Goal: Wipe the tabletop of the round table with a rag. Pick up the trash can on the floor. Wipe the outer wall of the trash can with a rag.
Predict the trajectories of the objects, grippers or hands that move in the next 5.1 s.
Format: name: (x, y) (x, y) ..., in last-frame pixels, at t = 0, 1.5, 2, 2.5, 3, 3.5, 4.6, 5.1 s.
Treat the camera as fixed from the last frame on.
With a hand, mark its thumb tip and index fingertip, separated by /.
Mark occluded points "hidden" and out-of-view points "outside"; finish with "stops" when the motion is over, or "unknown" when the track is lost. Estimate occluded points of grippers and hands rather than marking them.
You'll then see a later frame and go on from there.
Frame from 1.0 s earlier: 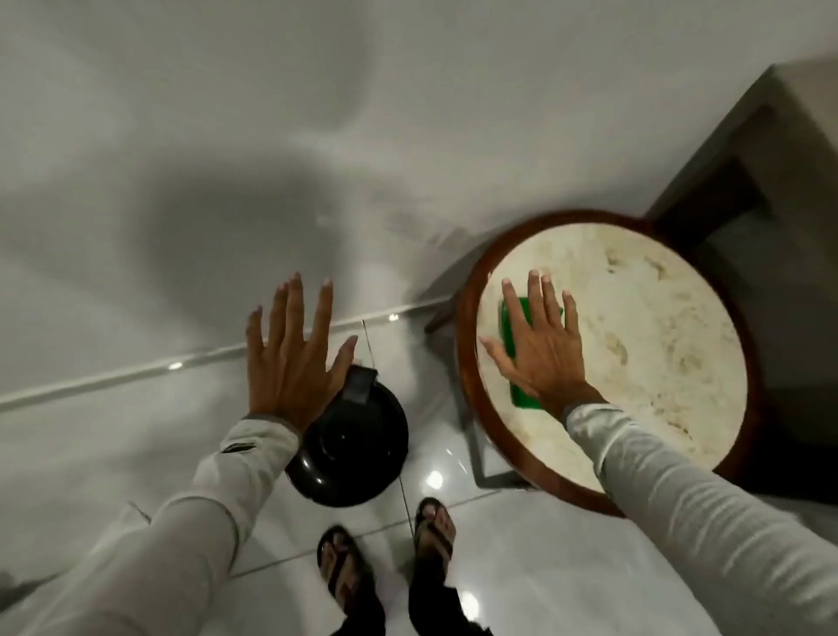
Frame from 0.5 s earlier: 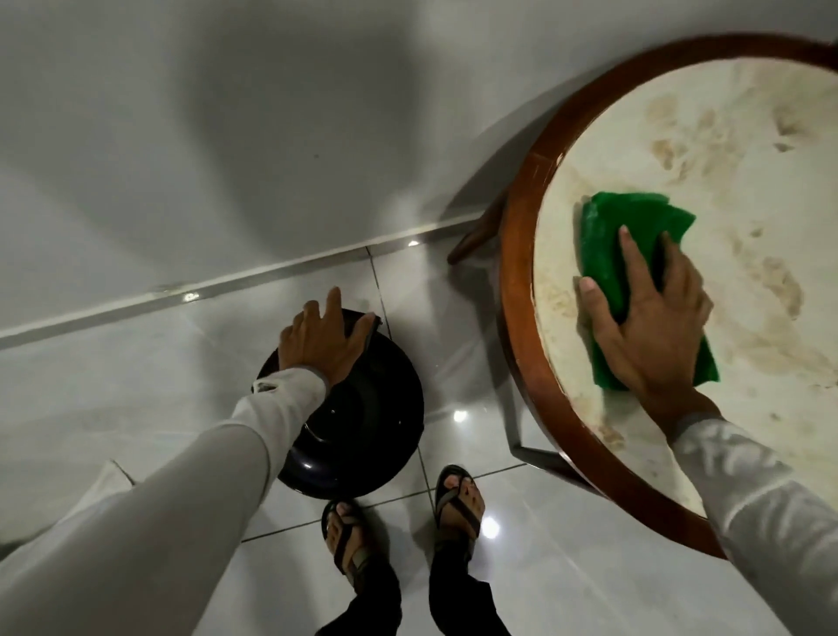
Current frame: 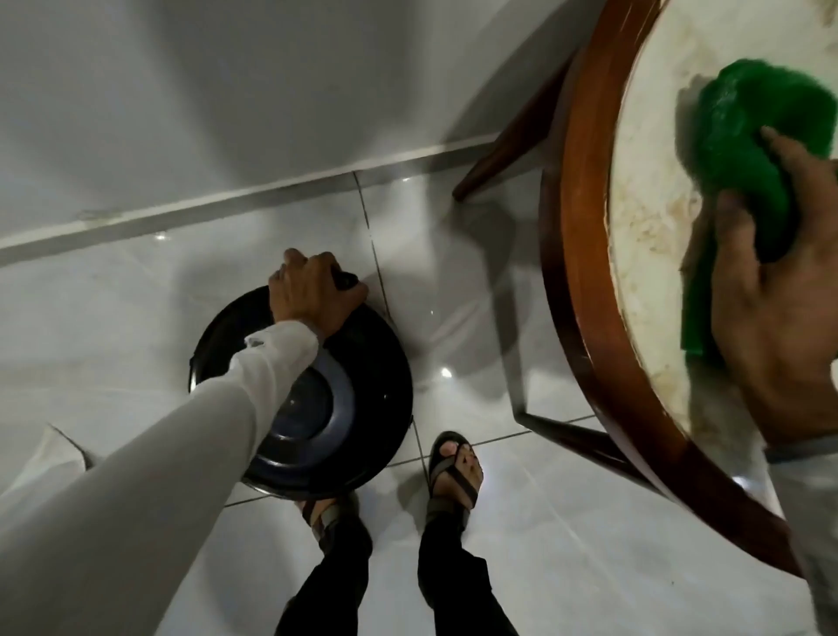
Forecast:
green rag: (757, 203) (264, 393) (341, 357) (292, 391) (334, 393) (244, 387) (290, 375) (279, 384)
black lidded trash can: (304, 391) (220, 436) (228, 432) (226, 442) (214, 454) (225, 467) (231, 457) (230, 457)
left hand: (364, 285)/(334, 277) (128, 371)/(143, 354) (151, 367)/(149, 348) (167, 378)/(170, 358) (218, 434)/(163, 376) (228, 474)/(153, 412) (211, 454)/(129, 396) (228, 465)/(157, 392)
right hand: (741, 191)/(783, 126) (247, 398)/(242, 362) (330, 346)/(345, 329) (270, 403)/(288, 367) (326, 392)/(330, 361) (218, 403)/(226, 371) (284, 378)/(284, 352) (265, 396)/(265, 370)

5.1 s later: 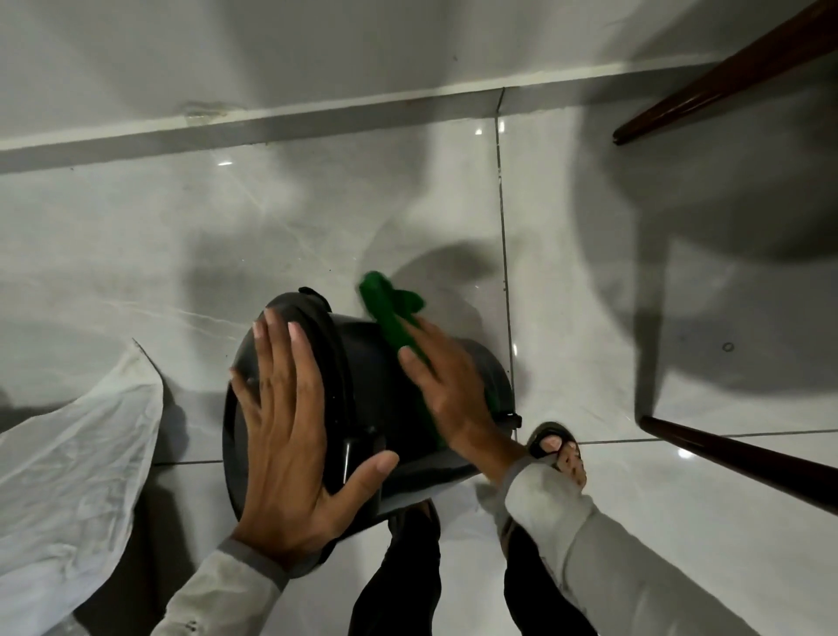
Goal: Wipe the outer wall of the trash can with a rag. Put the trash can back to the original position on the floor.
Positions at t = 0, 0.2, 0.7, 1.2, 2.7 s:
green rag: (409, 334) (357, 342) (441, 343) (414, 338) outside
black lidded trash can: (363, 417) (357, 425) (367, 431) (365, 426) (707, 345)
left hand: (391, 433)/(297, 317) (374, 447)/(288, 340) (401, 478)/(334, 371) (378, 419)/(286, 331) outside
right hand: (401, 346)/(392, 314) (353, 367)/(343, 321) (432, 333)/(424, 334) (410, 345)/(410, 325) outside

